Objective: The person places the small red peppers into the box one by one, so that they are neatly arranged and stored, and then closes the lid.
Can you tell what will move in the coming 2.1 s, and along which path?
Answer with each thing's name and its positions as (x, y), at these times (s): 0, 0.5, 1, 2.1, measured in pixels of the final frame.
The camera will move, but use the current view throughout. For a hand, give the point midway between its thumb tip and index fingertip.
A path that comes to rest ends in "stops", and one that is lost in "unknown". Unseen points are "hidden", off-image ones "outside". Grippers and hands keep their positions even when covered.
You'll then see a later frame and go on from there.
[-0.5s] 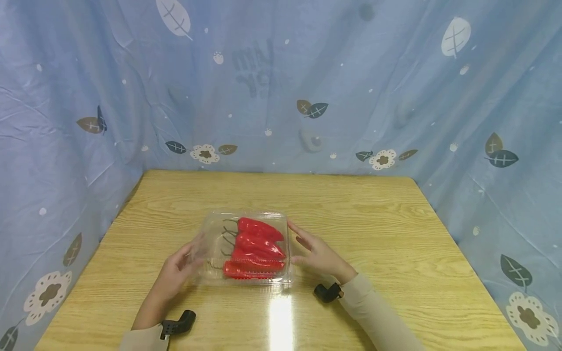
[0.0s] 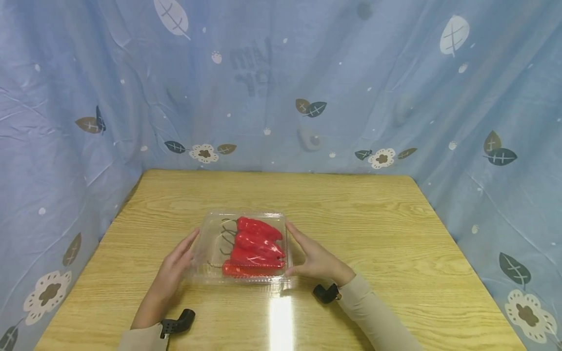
left hand: (194, 242) (212, 254) (208, 253) (194, 277)
right hand: (286, 249) (283, 251) (286, 249) (289, 281)

